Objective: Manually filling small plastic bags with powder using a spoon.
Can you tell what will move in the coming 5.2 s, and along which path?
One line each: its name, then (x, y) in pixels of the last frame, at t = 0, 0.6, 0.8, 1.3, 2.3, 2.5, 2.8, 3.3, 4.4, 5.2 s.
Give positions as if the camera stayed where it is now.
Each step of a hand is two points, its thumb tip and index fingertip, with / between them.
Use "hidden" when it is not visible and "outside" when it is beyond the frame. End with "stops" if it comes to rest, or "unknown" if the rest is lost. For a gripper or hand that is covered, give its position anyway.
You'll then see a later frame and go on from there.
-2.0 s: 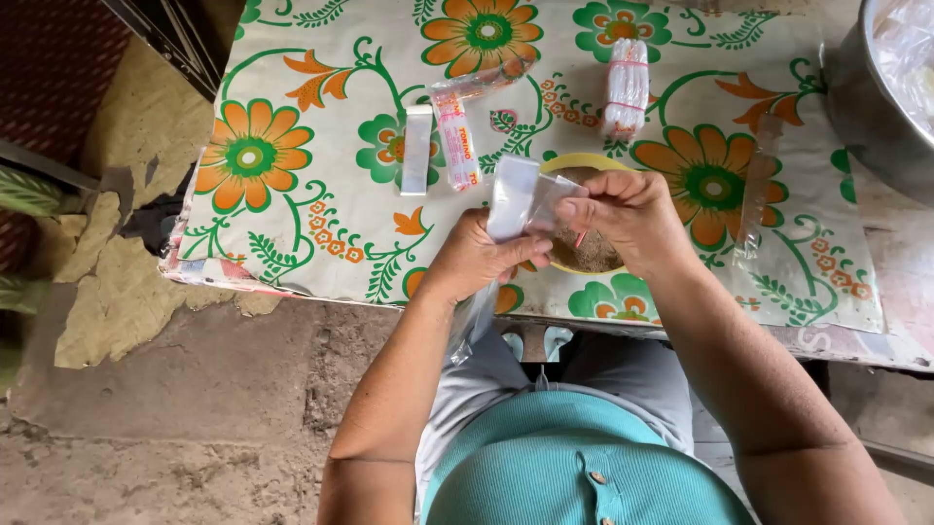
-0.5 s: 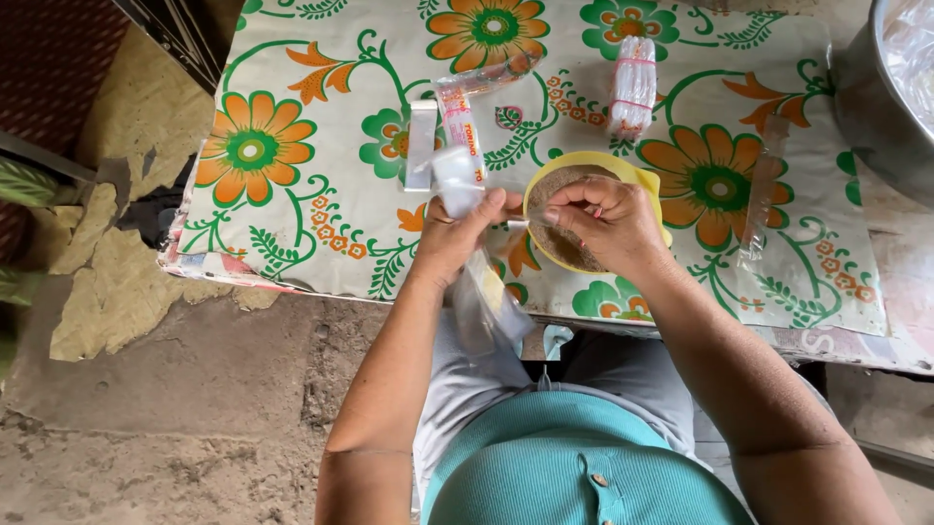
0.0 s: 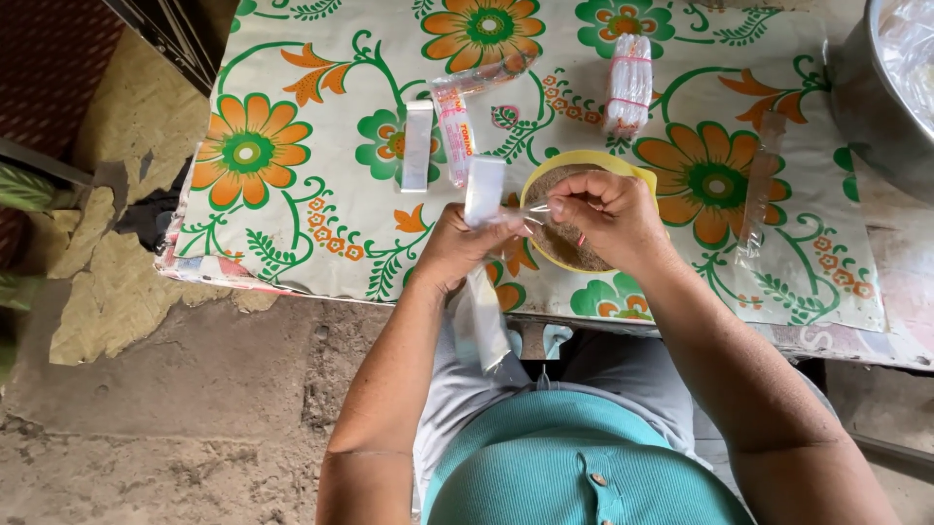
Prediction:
stack of narrow clear plastic bags: (482, 248) (484, 248) (482, 250) (483, 248) (497, 245) (497, 246) (496, 245) (495, 244) (501, 244) (489, 243)
left hand: (525, 224)/(524, 222) (531, 230)/(528, 225) (532, 227)/(532, 227) (509, 193)/(533, 211) (550, 217)/(546, 226) (545, 214)/(546, 225) (547, 215)/(546, 227) (550, 216)/(538, 228) (535, 198)/(552, 208) (533, 205)/(532, 216)
right hand: (545, 207)/(552, 204) (557, 207)/(555, 199) (557, 205)/(563, 204) (563, 205)/(559, 189) (570, 186)/(562, 184) (606, 158)/(564, 179) (619, 157)/(562, 170) (604, 183)/(576, 165) (555, 223)/(559, 183) (559, 206)/(557, 183)

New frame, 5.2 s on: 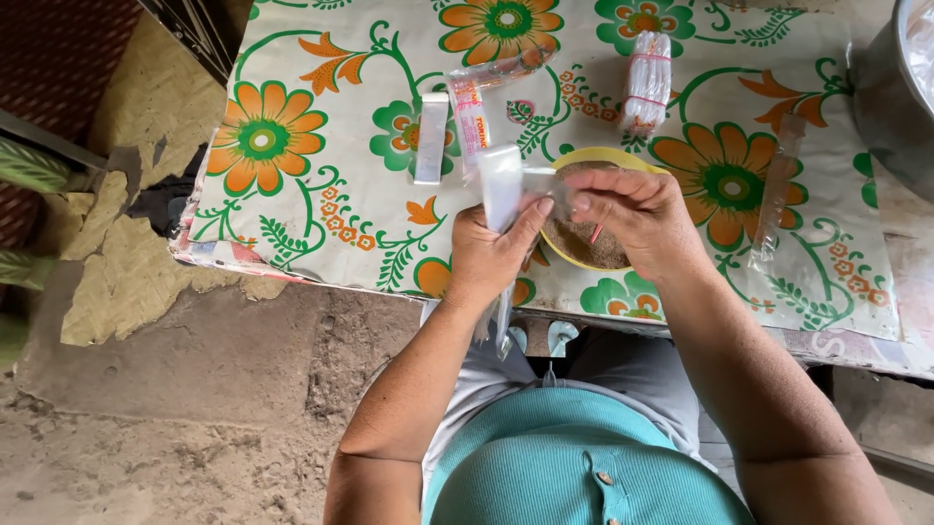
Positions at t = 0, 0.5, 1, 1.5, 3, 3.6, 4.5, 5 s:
stack of narrow clear plastic bags: (502, 236) (494, 230) (508, 239) (527, 251) (614, 272) (571, 366) (487, 214) (520, 236)
left hand: (548, 200)/(547, 210) (543, 194)/(537, 203) (565, 210)/(561, 217) (587, 278)/(584, 241) (563, 318)/(588, 334) (539, 244)/(600, 257) (507, 195)/(526, 172) (569, 228)/(548, 147)
right hand: (574, 202)/(572, 179) (582, 198)/(591, 196) (557, 223)/(558, 197) (562, 188)/(569, 174) (670, 158)/(656, 217) (553, 507)/(559, 444) (545, 286)/(545, 222) (563, 246)/(568, 202)

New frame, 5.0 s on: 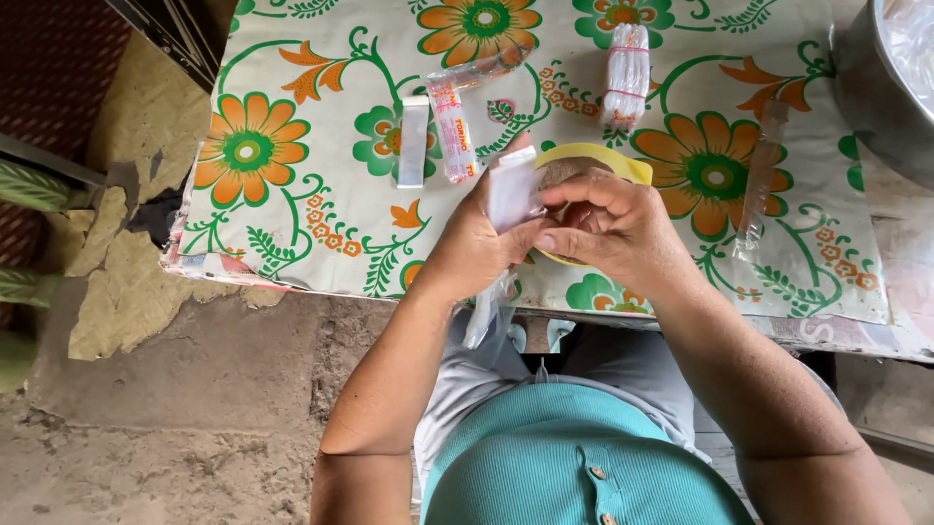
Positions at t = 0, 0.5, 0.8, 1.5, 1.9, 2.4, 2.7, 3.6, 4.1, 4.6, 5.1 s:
stack of narrow clear plastic bags: (501, 236) (511, 249) (513, 250) (360, 257) (496, 262) (498, 255) (501, 261) (497, 249) (480, 251) (473, 254) (474, 263)
small red plastic spoon: (587, 201) (587, 201) (587, 201) (587, 201) (587, 201) (587, 201) (587, 201) (587, 201) (587, 201) (588, 180) (588, 168)
single narrow clear plastic bag: hidden (551, 201) (556, 221) (583, 263) (548, 235) (548, 250) (556, 242) (548, 237) (526, 244) (507, 240) (506, 241)
left hand: (548, 226)/(523, 146) (547, 206)/(562, 228) (561, 236)/(569, 223) (364, 206)/(390, 213) (555, 243)/(549, 200) (555, 244)/(555, 224) (562, 267)/(558, 233) (558, 260)/(540, 241) (542, 250)/(527, 231) (520, 234)/(506, 218) (524, 245)/(508, 225)
right hand: (543, 244)/(547, 199) (554, 211)/(555, 212) (559, 206)/(558, 190) (641, 237)/(648, 214) (573, 221)/(582, 214) (569, 223)/(583, 224) (573, 215)/(583, 220) (575, 226)/(580, 215) (589, 208)/(579, 198) (580, 211)/(573, 213) (596, 156)/(600, 141)

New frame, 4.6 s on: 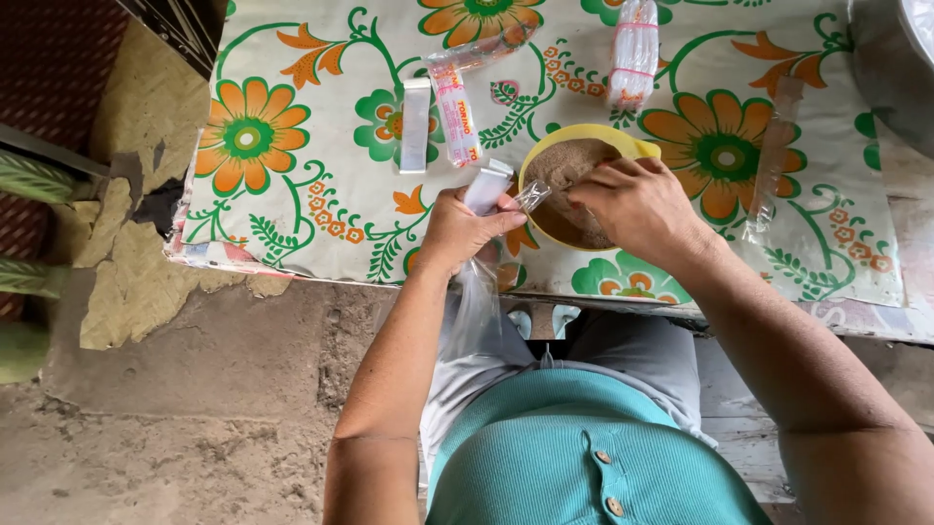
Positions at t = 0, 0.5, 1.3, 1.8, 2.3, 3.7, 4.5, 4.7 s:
stack of narrow clear plastic bags: (476, 241) (477, 249) (485, 236) (493, 230) (499, 229) (560, 288) (575, 240) (575, 241)
small red plastic spoon: (594, 160) (593, 150) (604, 150) (579, 166) (588, 202) stops
single narrow clear plastic bag: (511, 226) (511, 226) (515, 228) (522, 222) (529, 228) hidden (751, 135) (751, 135)
left hand: (524, 219)/(510, 203) (528, 230)/(511, 211) (542, 225)/(526, 205) (557, 225)/(542, 197) (560, 225)/(551, 194) (624, 305)/(624, 274) (612, 218)/(625, 230) (610, 213)/(615, 225)
right hand: (585, 195)/(578, 197) (601, 138)/(606, 122) (620, 132)/(631, 118) (589, 154)/(599, 134) (564, 218)/(567, 173) unknown

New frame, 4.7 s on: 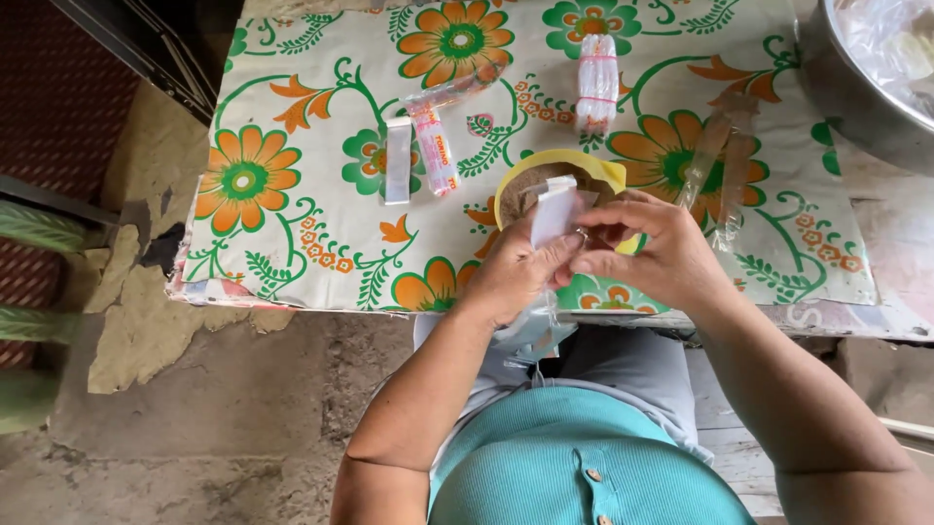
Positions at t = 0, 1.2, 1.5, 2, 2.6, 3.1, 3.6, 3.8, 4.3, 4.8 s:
stack of narrow clear plastic bags: (546, 260) (506, 267) (501, 267) (481, 259) (456, 256) (455, 263) (456, 264) (459, 261) (473, 256) (481, 251)
small red plastic spoon: (546, 222) (546, 222) (546, 222) (546, 222) (546, 222) (553, 179) (538, 185) (551, 174) stops
single narrow clear plastic bag: (572, 241) (553, 236) (539, 239) (516, 240) (483, 249) (473, 256) (475, 250) (481, 250) (495, 247) (502, 248)
left hand: (575, 231)/(582, 243) (554, 237)/(566, 241) (553, 238)/(558, 233) (540, 248)/(530, 236) (507, 232)/(493, 220) (497, 239)/(480, 227) (498, 241)/(483, 229) (505, 239)/(489, 226) (523, 231)/(507, 217) (529, 224)/(517, 214)
right hand: (578, 269)/(586, 224) (599, 178)/(611, 167) (575, 236)/(568, 199) (578, 195)/(576, 181) (565, 221)/(551, 211) (565, 183)/(555, 171) (551, 173)/(559, 157) (567, 160)/(580, 146) (569, 163)/(582, 142) (574, 176)/(574, 170)

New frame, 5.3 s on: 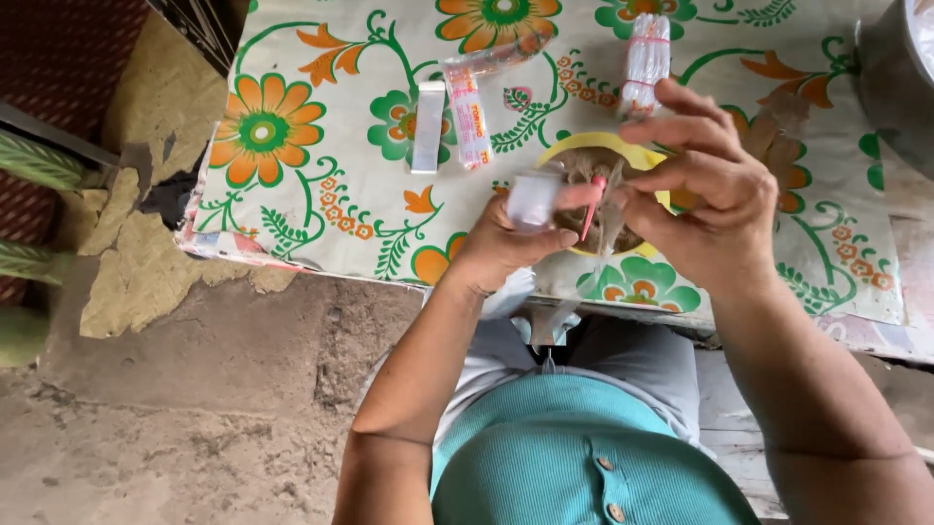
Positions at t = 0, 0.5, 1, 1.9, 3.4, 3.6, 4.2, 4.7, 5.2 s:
stack of narrow clear plastic bags: (520, 241) (569, 281) (561, 284) (546, 240) (497, 234) (493, 236) (481, 239) (492, 237) (503, 230)
small red plastic spoon: (593, 204) (593, 204) (593, 204) (593, 204) (593, 204) (599, 185) (584, 166) (602, 161) (611, 157)
single narrow clear plastic bag: (601, 248) (697, 159) (815, 40) (739, 157) stops
single narrow clear plastic bag: hidden hidden hidden (595, 233) (527, 233) (521, 237) (513, 237) (524, 237) (533, 233)
left hand: (575, 240)/(588, 190) (628, 270)/(639, 259) (609, 277)/(614, 277) (564, 193)/(590, 208) (548, 225)/(540, 214) (539, 225)/(530, 217) (530, 236)/(515, 221) (543, 238)/(529, 220) (554, 232)/(540, 213)
right hand: (614, 186)/(636, 195) (747, 81)/(759, 62) outside (623, 202)/(628, 188) (595, 222)/(582, 208) (585, 216)/(573, 215) (588, 156)/(602, 131) (613, 145)/(630, 126) (621, 140)/(639, 119)

